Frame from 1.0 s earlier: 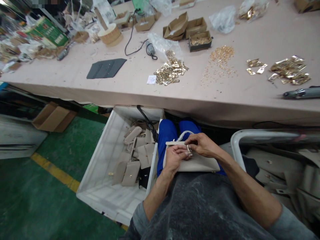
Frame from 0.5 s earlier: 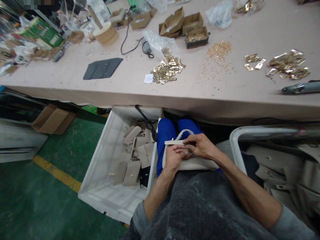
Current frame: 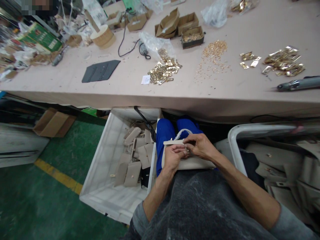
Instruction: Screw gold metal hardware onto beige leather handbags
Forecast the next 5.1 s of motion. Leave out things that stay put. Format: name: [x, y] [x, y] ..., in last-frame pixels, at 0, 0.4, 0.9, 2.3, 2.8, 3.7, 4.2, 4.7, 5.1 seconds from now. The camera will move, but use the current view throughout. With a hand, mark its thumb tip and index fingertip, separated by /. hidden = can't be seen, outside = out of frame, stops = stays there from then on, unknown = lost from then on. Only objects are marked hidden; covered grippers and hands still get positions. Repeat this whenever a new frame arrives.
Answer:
gold slotted lock plate: [186, 151] [187, 150] [188, 150] [187, 148] [185, 141] stops
left hand: [189, 152]/[186, 148] [189, 152]/[186, 148] [189, 152]/[187, 149] [188, 148]/[186, 144] [187, 141]/[186, 140] [189, 140]/[190, 136] [190, 141]/[191, 135] [189, 140]/[191, 138] [188, 138]/[188, 136]
right hand: [186, 144]/[183, 145] [187, 144]/[183, 144] [188, 143]/[184, 144] [191, 148]/[183, 143] [189, 138]/[186, 139] [190, 135]/[187, 136] [192, 137]/[188, 137] stops

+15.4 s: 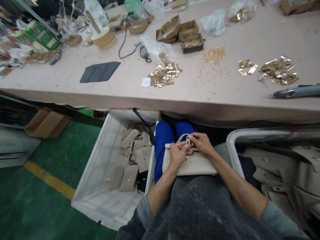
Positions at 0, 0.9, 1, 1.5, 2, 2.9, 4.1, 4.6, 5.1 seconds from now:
beige leather handbag: [190, 162] [183, 154] [183, 154] [187, 157] [191, 161] [191, 162] [189, 162] [190, 161] [193, 161]
gold metal backing plate: hidden hidden hidden [185, 106] [190, 139] [187, 143] [186, 143] [186, 144] [190, 142]
left hand: [190, 143]/[190, 141] [184, 140]/[180, 142] [184, 140]/[180, 142] [186, 139]/[186, 140] [191, 141]/[191, 141] stops
right hand: [188, 136]/[187, 139] [168, 82]/[168, 81] [167, 82]/[168, 83] [185, 107]/[185, 106] [190, 137]/[187, 134] [188, 136]/[185, 139] [187, 136]/[185, 139] [187, 136]/[186, 139] [191, 138]/[188, 138]

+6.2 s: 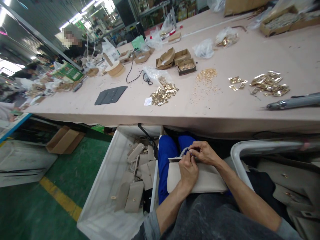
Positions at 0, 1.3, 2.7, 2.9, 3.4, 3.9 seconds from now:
beige leather handbag: [195, 177] [197, 176] [192, 179] [192, 179] [190, 180] [187, 180]
gold metal backing plate: [190, 153] [191, 153] [183, 155] [183, 155] [182, 155] [180, 157]
left hand: [192, 157]/[194, 152] [190, 157]/[195, 156] [185, 157]/[189, 160] [184, 157]/[189, 160] [183, 155]/[188, 160] [182, 155]/[186, 161]
right hand: [191, 150]/[189, 153] [190, 153]/[189, 153] [184, 154]/[190, 159] [187, 147]/[187, 150] [181, 151]/[182, 154] [179, 151]/[181, 155]

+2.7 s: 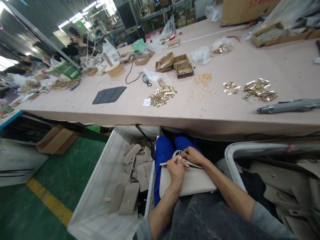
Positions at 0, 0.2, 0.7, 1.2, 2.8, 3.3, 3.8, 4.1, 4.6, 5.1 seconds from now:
beige leather handbag: [188, 179] [188, 179] [186, 180] [183, 180] [183, 176] [183, 175] [183, 171] [182, 170] [181, 167] [181, 167]
gray electric screwdriver: [286, 107] [286, 107] [286, 107] [286, 107] [259, 99] [231, 97] [234, 92] [237, 92] stops
left hand: [181, 157]/[186, 161] [181, 157]/[186, 161] [180, 156]/[184, 161] [179, 155]/[183, 162] [179, 153]/[183, 159] [179, 152]/[183, 158] stops
right hand: [181, 155]/[186, 159] [184, 148]/[184, 151] [178, 151]/[179, 155] [176, 151]/[178, 155] [260, 90]/[263, 87] [235, 85]/[234, 89] [237, 79]/[236, 86] [240, 81]/[240, 87] [244, 82]/[244, 88] [240, 82]/[242, 88]

